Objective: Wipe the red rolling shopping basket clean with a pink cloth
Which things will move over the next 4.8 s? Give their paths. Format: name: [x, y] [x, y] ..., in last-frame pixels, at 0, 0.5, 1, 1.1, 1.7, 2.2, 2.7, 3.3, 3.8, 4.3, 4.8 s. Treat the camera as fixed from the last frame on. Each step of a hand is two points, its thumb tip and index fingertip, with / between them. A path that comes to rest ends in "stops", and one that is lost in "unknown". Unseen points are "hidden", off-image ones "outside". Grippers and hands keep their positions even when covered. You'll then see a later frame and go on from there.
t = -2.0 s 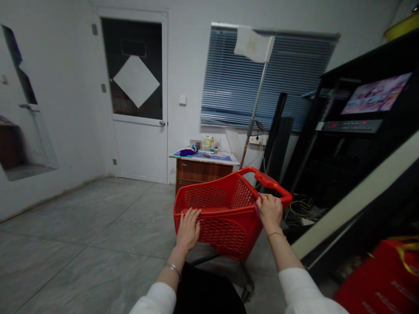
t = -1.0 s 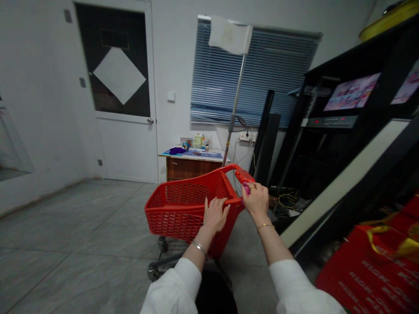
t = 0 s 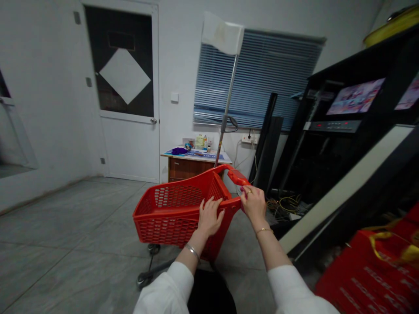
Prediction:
pink cloth: [244, 190] [234, 189] [231, 194] [228, 196] [244, 200] [246, 200] [241, 191] [233, 195] [228, 197] [234, 192] [245, 200]
left hand: [222, 211]/[223, 200] [219, 212]/[219, 199] [222, 215]/[222, 201] [222, 216]/[222, 202] [223, 217]/[224, 201] [225, 216]/[222, 198] [224, 217]/[222, 198] [223, 218]/[221, 199] stops
right hand: [244, 193]/[242, 188] [234, 194]/[231, 188] [232, 196]/[229, 191] [229, 199]/[226, 194] [241, 192]/[239, 189] [246, 191]/[244, 188] [241, 192]/[239, 189] [235, 198]/[231, 191] [230, 199]/[228, 192] [235, 195]/[233, 188] [243, 191]/[241, 186]

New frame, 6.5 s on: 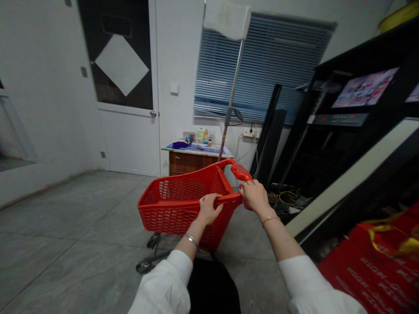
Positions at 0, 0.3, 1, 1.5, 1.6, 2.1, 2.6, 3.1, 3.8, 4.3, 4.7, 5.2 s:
red rolling shopping basket: [189, 206] [194, 198] [212, 208] [217, 209] [218, 208] [219, 207] [220, 207] [219, 205] [220, 202] [220, 199] [216, 197] [213, 196]
pink cloth: [244, 197] [233, 211] [235, 184] [226, 186] [221, 181] [224, 183] [233, 184] [230, 180] [225, 186] [235, 185] [226, 182] [225, 183]
left hand: [222, 205]/[222, 198] [207, 195]/[208, 199] [222, 192]/[222, 182] [207, 186]/[209, 180] [207, 184]/[208, 180] [204, 181]/[204, 184] [214, 186]/[216, 178] [211, 186]/[215, 178] [216, 185]/[217, 178] [213, 183]/[215, 176] [211, 183]/[214, 175] [208, 182]/[212, 176]
right hand: [241, 186]/[243, 189] [228, 193]/[229, 196] [227, 185]/[232, 176] [228, 183]/[225, 178] [220, 182]/[221, 176] [223, 182]/[227, 176] [234, 183]/[235, 176] [229, 178]/[227, 175] [227, 184]/[225, 177] [235, 182]/[234, 176] [227, 181]/[225, 175] [225, 180]/[224, 172]

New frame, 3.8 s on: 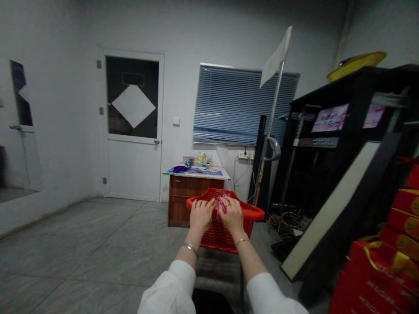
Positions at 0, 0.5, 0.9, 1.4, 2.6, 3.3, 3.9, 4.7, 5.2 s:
pink cloth: [221, 206] [231, 205] [223, 202] [222, 204] [220, 205] [229, 209] [220, 203] [221, 202] [231, 207]
right hand: [223, 204]/[222, 198] [231, 202]/[229, 197] [223, 201]/[221, 196] [222, 200]/[220, 193] [222, 205]/[220, 198] [230, 204]/[229, 196] [222, 206]/[219, 198] [224, 203]/[222, 197] [234, 202]/[232, 199]

